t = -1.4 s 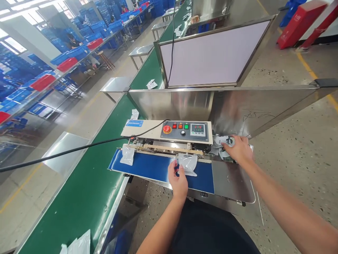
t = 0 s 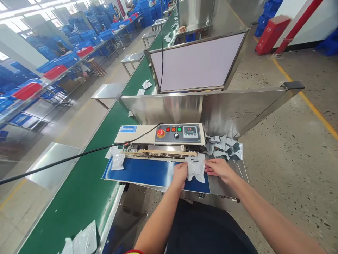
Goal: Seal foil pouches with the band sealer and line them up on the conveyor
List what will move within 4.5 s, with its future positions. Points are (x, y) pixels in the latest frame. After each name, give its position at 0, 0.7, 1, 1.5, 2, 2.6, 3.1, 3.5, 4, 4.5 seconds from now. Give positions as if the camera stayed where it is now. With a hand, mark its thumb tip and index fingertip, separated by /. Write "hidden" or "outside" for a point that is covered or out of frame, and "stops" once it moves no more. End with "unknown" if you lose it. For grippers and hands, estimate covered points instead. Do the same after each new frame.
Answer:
white foil pouch: (195, 168) (157, 164) (157, 164) (157, 164) (157, 164) hidden hidden hidden hidden hidden
white foil pouch: hidden (225, 162) (219, 172) (205, 168) (180, 160) (180, 160) (180, 160) (180, 160) (180, 160) hidden
white foil pouch: hidden hidden hidden hidden (81, 231) (81, 231) (89, 222) (66, 243) (156, 213) (217, 190)
small bunch of foil pouches: hidden hidden hidden (96, 213) (96, 213) (90, 216) (104, 201) (91, 226) (241, 159) (217, 145)
left hand: (190, 158)/(191, 166) (218, 167)/(218, 161) (217, 169)/(220, 174) (198, 157)/(197, 167) (159, 172)/(161, 173) (105, 220)/(93, 217) (96, 231)/(97, 220) (64, 248)/(75, 241) (154, 208)/(161, 213) (207, 186)/(215, 193)
right hand: (203, 159)/(207, 163) (226, 153)/(232, 160) (227, 172)/(225, 173) (212, 162)/(212, 166) (196, 178)/(200, 182) (103, 225)/(101, 205) (109, 212)/(108, 206) (92, 225)/(103, 224) (241, 158)/(241, 158) (206, 139)/(210, 131)

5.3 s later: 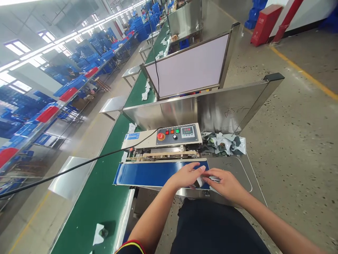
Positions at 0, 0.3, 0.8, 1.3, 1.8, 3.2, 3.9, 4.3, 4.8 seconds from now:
white foil pouch: (201, 181) (205, 187) (219, 175) (210, 166) (135, 163) (135, 163) (135, 163) (135, 163) (129, 180)
white foil pouch: (213, 179) (211, 182) (235, 194) (222, 180) (203, 170) (175, 169) stops
bunch of white foil pouches: hidden hidden hidden hidden hidden (108, 197) (116, 194) (118, 189) (111, 204)
white foil pouch: hidden hidden hidden hidden hidden (87, 252) outside (92, 250) outside
left hand: (207, 168)/(205, 170) (203, 174)/(202, 168) (205, 167)/(210, 175) (194, 160)/(195, 168) (203, 176)/(204, 171) (147, 180)/(149, 178) (124, 243)/(113, 235) (120, 242)/(114, 232) outside
right hand: (204, 177)/(200, 176) (202, 180)/(204, 184) (220, 170)/(223, 173) (206, 160)/(211, 165) (213, 155)/(207, 160) (171, 182)/(178, 181) (125, 189)/(125, 185) (126, 185)/(128, 179) (122, 201)/(124, 195)

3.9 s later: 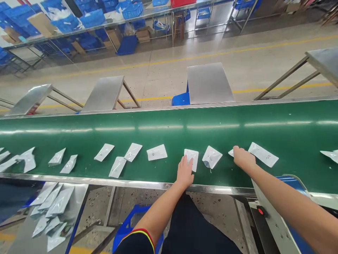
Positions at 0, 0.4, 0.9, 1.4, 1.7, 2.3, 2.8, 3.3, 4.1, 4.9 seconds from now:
white foil pouch: (263, 154) (263, 154) (236, 150) hidden hidden hidden hidden hidden hidden hidden
bunch of white foil pouches: (232, 152) (234, 148) (221, 151) (174, 145) (172, 146) (171, 151) (187, 148) (190, 148) (196, 162) outside
white foil pouch: (191, 159) (194, 157) (175, 145) (167, 150) hidden hidden hidden hidden hidden hidden
bunch of white foil pouches: (133, 152) (133, 152) (133, 152) (133, 152) (144, 155) (149, 154) (156, 153) (165, 150) (153, 154) outside
white foil pouch: (104, 152) (104, 152) (104, 152) (104, 152) (104, 152) (104, 152) (104, 152) (104, 152) (142, 156) hidden
left hand: (191, 175)/(191, 159) (190, 169)/(193, 158) (168, 152)/(175, 147) (168, 153)/(171, 147) (150, 166)/(143, 155) (146, 154)/(146, 148) (149, 158)/(155, 152) (168, 160)/(170, 152) (153, 161)/(155, 151) (253, 227)/(243, 223)
right hand: (236, 159)/(236, 153) (239, 157)/(243, 153) (222, 159)/(225, 157) (174, 145)/(174, 140) (166, 152)/(171, 145) (171, 152)/(182, 139) (182, 156)/(184, 149) (186, 156)/(189, 149) (198, 168)/(195, 162) unknown

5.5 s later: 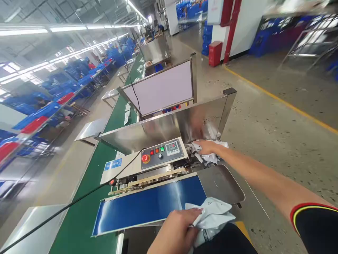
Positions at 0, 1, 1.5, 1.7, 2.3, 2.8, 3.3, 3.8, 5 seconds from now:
bunch of white foil pouches: (211, 217) (201, 144) (202, 141) (203, 141) hidden hidden hidden hidden hidden
white foil pouch: hidden hidden hidden hidden (200, 158) (199, 192) (203, 195) (209, 187) (86, 219)
white foil pouch: hidden hidden hidden hidden (213, 159) (221, 183) (214, 193) (218, 179) (189, 193)
left hand: (198, 229)/(208, 234) (201, 147)/(198, 146) (200, 142)/(197, 144) (199, 142)/(198, 144) (204, 155)/(201, 164) (199, 187)/(200, 192) (190, 195)/(202, 199) (201, 175)/(204, 187) (194, 187)/(197, 183)
right hand: (197, 154)/(194, 142) (224, 143)/(223, 142) (219, 141)/(219, 143) (208, 145)/(208, 145) (214, 166)/(215, 145) (211, 185)/(213, 182) (203, 192)/(210, 191) (214, 180)/(220, 178) (202, 184)/(201, 181)

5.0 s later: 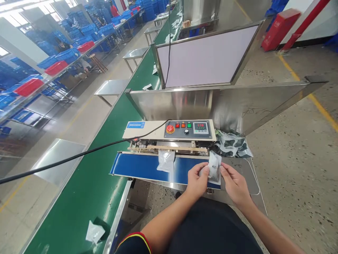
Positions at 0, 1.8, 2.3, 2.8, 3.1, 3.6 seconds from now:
white foil pouch: (214, 168) (108, 180) (108, 180) (108, 180) (108, 180) hidden
white foil pouch: hidden (103, 206) (108, 197) (155, 187) (207, 175) (222, 164)
left hand: (208, 166)/(209, 164) (177, 163)/(179, 162) (117, 203)/(117, 200) (166, 182)/(164, 184) (204, 168)/(207, 168) (216, 156)/(215, 164)
right hand: (220, 166)/(214, 164) (212, 172)/(214, 175) unknown

